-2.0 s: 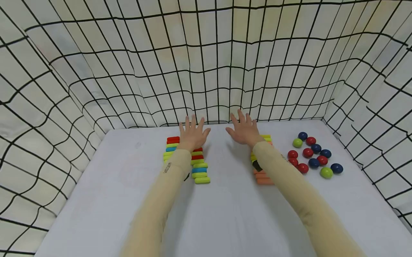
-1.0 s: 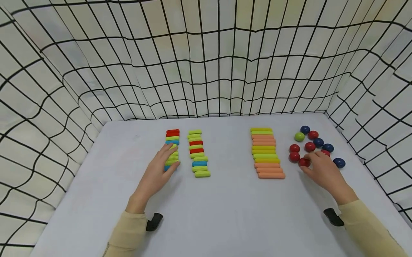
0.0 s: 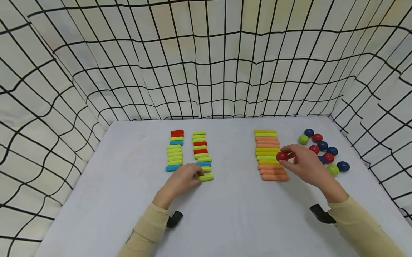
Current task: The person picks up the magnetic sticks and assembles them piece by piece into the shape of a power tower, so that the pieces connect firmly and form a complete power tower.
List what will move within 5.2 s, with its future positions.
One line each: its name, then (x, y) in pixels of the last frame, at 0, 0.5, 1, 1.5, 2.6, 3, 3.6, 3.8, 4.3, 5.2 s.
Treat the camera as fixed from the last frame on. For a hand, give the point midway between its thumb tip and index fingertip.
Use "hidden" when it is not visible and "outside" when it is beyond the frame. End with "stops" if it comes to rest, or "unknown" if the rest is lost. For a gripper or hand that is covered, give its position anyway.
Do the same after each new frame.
red magnetic ball: (282, 156) (245, 153) (233, 155) (228, 167) (205, 164) (205, 164) (198, 160) (195, 157) (200, 159) (210, 158)
red magnetic ball: (301, 160) (301, 160) (301, 160) (301, 160) (301, 160) (301, 160) (301, 160) (301, 160) (289, 158) (269, 155)
short lime magnetic stick: (205, 178) (215, 156) (219, 155) (216, 168) (197, 165) (196, 169) (195, 176) (198, 173) (214, 162) (225, 157)
left hand: (195, 179) (204, 158) (209, 157) (219, 167) (197, 165) (198, 164) (194, 161) (194, 160) (203, 161) (213, 159)
right hand: (272, 157) (236, 154) (224, 155) (219, 166) (212, 161) (226, 157) (210, 164) (213, 163) (276, 147) (263, 155)

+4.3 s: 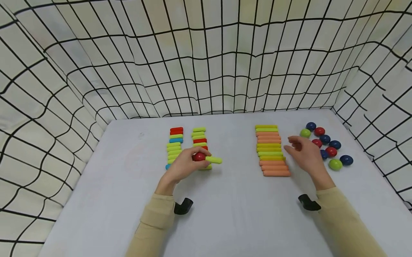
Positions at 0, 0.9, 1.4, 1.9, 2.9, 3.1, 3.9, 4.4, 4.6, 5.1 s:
red magnetic ball: (200, 157) (209, 156) (209, 165) (181, 152) (192, 157) (194, 158) (209, 175) (223, 193) (228, 182) (232, 181)
red magnetic ball: (292, 155) (270, 152) (238, 163) (205, 144) (208, 133) (209, 134) (221, 149) (217, 162) (211, 157) (213, 159)
short lime magnetic stick: (214, 160) (225, 155) (224, 165) (195, 148) (201, 144) (201, 145) (216, 162) (220, 178) (220, 171) (223, 171)
short lime magnetic stick: (205, 167) (205, 167) (205, 167) (205, 167) (200, 174) (200, 174) (235, 152) (230, 159) (224, 153) (225, 154)
left hand: (203, 159) (213, 157) (214, 166) (187, 149) (192, 145) (192, 146) (208, 157) (217, 163) (213, 156) (214, 157)
right hand: (278, 143) (263, 151) (229, 163) (206, 165) (194, 176) (195, 174) (227, 154) (224, 158) (229, 154) (287, 140)

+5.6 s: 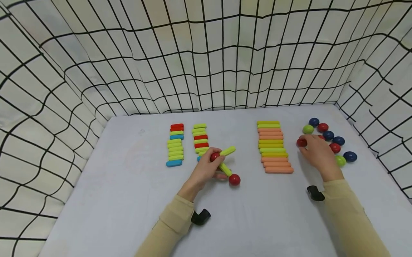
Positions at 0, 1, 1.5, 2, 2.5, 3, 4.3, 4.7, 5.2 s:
red magnetic ball: (234, 180) (233, 184) (235, 192) (225, 192) (226, 193) (226, 193) (240, 184) (245, 177) (245, 170)
red magnetic ball: (215, 157) (214, 159) (205, 176) (197, 193) (197, 195) (197, 195) (212, 188) (220, 191) (230, 192)
red magnetic ball: (301, 143) (240, 151) (228, 161) (208, 167) (209, 169) (209, 169) (219, 162) (221, 164) hidden
short lime magnetic stick: (225, 170) (223, 172) (222, 188) (211, 193) (212, 194) (212, 194) (226, 186) (233, 184) (238, 181)
short lime magnetic stick: (228, 151) (226, 154) (219, 170) (204, 176) (204, 179) (205, 179) (217, 172) (220, 176) (225, 181)
short blue magnetic stick: (199, 158) (199, 158) (199, 158) (199, 158) (199, 158) (207, 161) (227, 170) (230, 169) (232, 167)
left hand: (217, 155) (216, 159) (210, 175) (196, 183) (195, 185) (196, 186) (209, 178) (211, 176) (224, 167)
right hand: (291, 145) (231, 152) (219, 160) (204, 159) (201, 160) (206, 161) (227, 172) (235, 180) (237, 170)

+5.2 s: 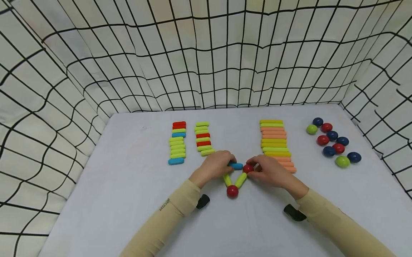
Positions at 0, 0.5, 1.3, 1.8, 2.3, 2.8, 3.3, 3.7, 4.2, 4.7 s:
red magnetic ball: (248, 169) (247, 162) (246, 154) (246, 155) (244, 155) (243, 153) (241, 150) stops
red magnetic ball: (232, 191) (235, 185) (230, 173) (229, 173) (228, 172) (225, 170) (225, 167) stops
red magnetic ball: hidden hidden (221, 151) (221, 151) (220, 151) (220, 147) (218, 145) (218, 145) stops
short lime magnetic stick: (241, 180) (242, 173) (239, 164) (238, 164) (237, 163) (236, 162) (235, 157) stops
short lime magnetic stick: (227, 180) (229, 175) (225, 162) (224, 162) (224, 161) (222, 158) hidden hidden hidden (219, 154)
short blue magnetic stick: (236, 166) (236, 163) (233, 153) (234, 153) (232, 153) (231, 151) (230, 148) stops
short lime magnetic stick: (207, 152) (207, 152) (210, 153) (219, 141) (220, 142) (220, 139) (218, 137) (218, 137) stops
short lime magnetic stick: (205, 148) (205, 148) hidden hidden (206, 147) (213, 154) (228, 162) (229, 160) (223, 158) (224, 158)
left hand: (226, 166) (227, 163) (198, 154) (211, 144) (196, 148) (205, 156) (215, 160) (222, 162) (214, 159) (196, 144)
right hand: (240, 169) (238, 162) (237, 155) (236, 155) (235, 155) (235, 155) (233, 150) (232, 150) stops

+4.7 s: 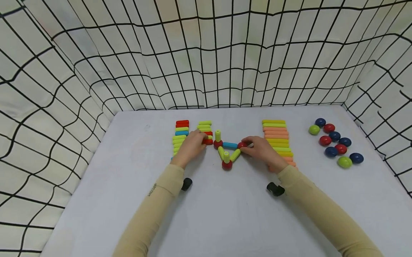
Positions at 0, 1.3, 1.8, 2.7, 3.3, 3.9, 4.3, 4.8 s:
red magnetic ball: (227, 165) (226, 165) (226, 164) (225, 164) (230, 165) (232, 166) (235, 167) (237, 167)
short lime magnetic stick: (221, 152) (221, 152) (221, 152) (222, 153) (222, 153) (222, 153) (226, 158) (227, 158)
short lime magnetic stick: (227, 157) (224, 157) (224, 156) (224, 156) (229, 156) (232, 158) (235, 159) (237, 159)
short red magnetic stick: (207, 142) (236, 134) (239, 138) stops
left hand: (199, 143) (228, 135) (232, 139) (213, 160) (220, 160) (211, 137) (212, 140) (212, 146)
right hand: (233, 146) (233, 146) (238, 149) (262, 149) (289, 150) (249, 144) (231, 138) (241, 137)

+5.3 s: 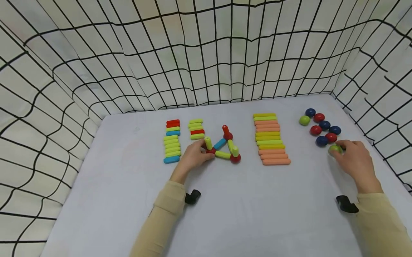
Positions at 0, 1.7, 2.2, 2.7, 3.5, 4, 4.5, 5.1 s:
red magnetic ball: (228, 136) (228, 137) (228, 137) (229, 140) (233, 143) (231, 144) (230, 139) (230, 138)
red magnetic ball: (236, 158) (239, 157) (239, 157) (238, 163) (236, 168) (242, 167) (246, 158) (251, 153)
red magnetic ball: (211, 151) (215, 155) (215, 154) (213, 156) (214, 155) (217, 162) (221, 159) (227, 161)
red magnetic ball: (315, 131) (315, 131) (315, 131) (315, 131) (315, 131) (314, 133) (312, 135) (291, 123)
short lime magnetic stick: (231, 145) (232, 146) (232, 146) (232, 149) (234, 149) (235, 154) (238, 147) (239, 145)
short lime magnetic stick: (223, 155) (227, 156) (227, 156) (225, 159) (223, 161) (228, 164) (233, 159) (238, 156)
short blue magnetic stick: (220, 144) (222, 145) (222, 145) (222, 148) (223, 150) (224, 153) (226, 148) (229, 148)
short lime magnetic stick: (209, 143) (211, 146) (211, 147) (211, 148) (211, 147) (213, 155) (218, 151) (225, 152)
short lime magnetic stick: (236, 151) (240, 152) (240, 152) (238, 159) (236, 164) (243, 163) (247, 154) (252, 148)
short red magnetic stick: (226, 130) (225, 130) (225, 130) (227, 134) (234, 136) (232, 138) (231, 132) (230, 131)
lime magnetic ball: (335, 150) (241, 145) (242, 145) (240, 151) (236, 156) (244, 156) (250, 146) (255, 141)
navy magnetic ball: (322, 141) (322, 141) (320, 141) (300, 132) (236, 126) (233, 128) (232, 123) (231, 121)
left hand: (205, 152) (207, 154) (209, 155) (207, 157) (207, 155) (210, 162) (214, 160) (217, 161)
right hand: (325, 147) (235, 143) (313, 138) (288, 133) (228, 129) (287, 122) (305, 133) (280, 125)

